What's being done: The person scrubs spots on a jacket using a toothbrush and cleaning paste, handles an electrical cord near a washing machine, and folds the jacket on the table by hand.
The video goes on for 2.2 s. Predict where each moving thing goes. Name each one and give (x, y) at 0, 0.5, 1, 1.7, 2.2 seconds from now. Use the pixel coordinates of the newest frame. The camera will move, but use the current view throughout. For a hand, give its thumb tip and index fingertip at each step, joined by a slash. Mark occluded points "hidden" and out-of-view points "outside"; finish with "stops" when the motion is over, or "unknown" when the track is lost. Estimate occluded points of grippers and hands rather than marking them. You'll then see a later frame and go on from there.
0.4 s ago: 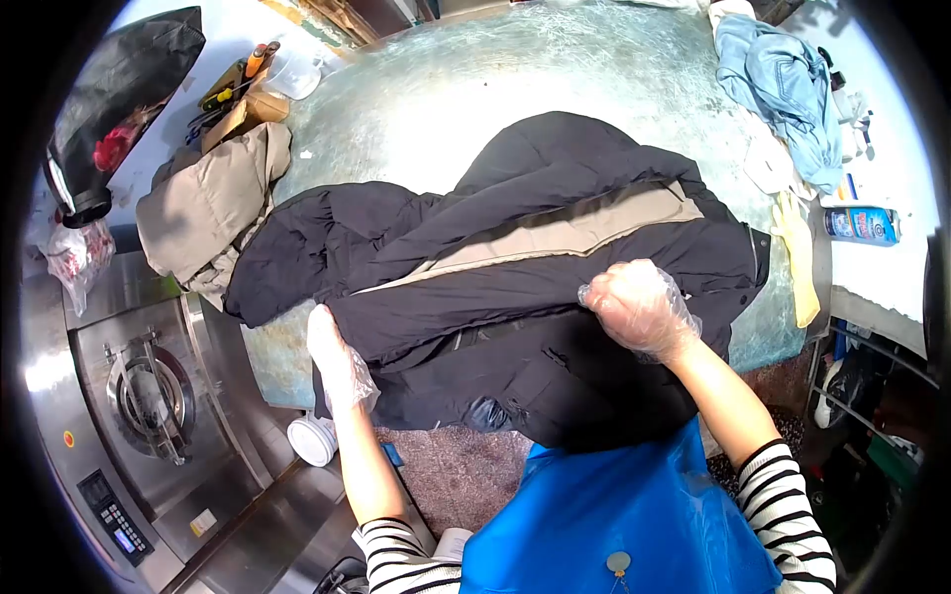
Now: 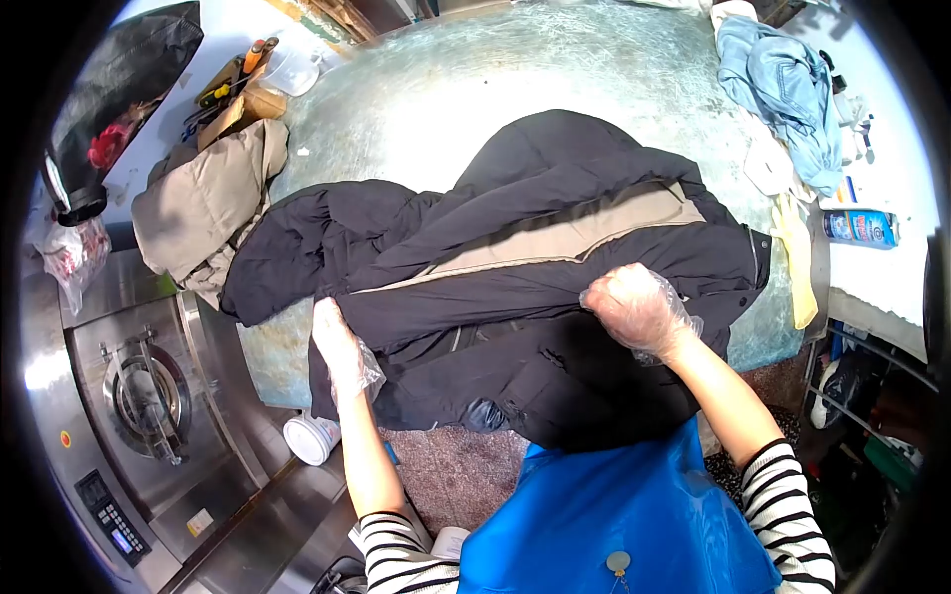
black padded jacket with beige lining: (520, 290) (497, 297) (508, 297) (489, 292) (506, 289)
left hand: (327, 300)/(339, 299) (320, 287)/(328, 288) (304, 314)/(325, 307) (317, 260)/(363, 260) (287, 253)/(311, 258)
right hand: (599, 309)/(595, 303) (551, 256)/(564, 251) (611, 263)/(619, 285) (611, 174)/(602, 193) (628, 216)/(651, 229)

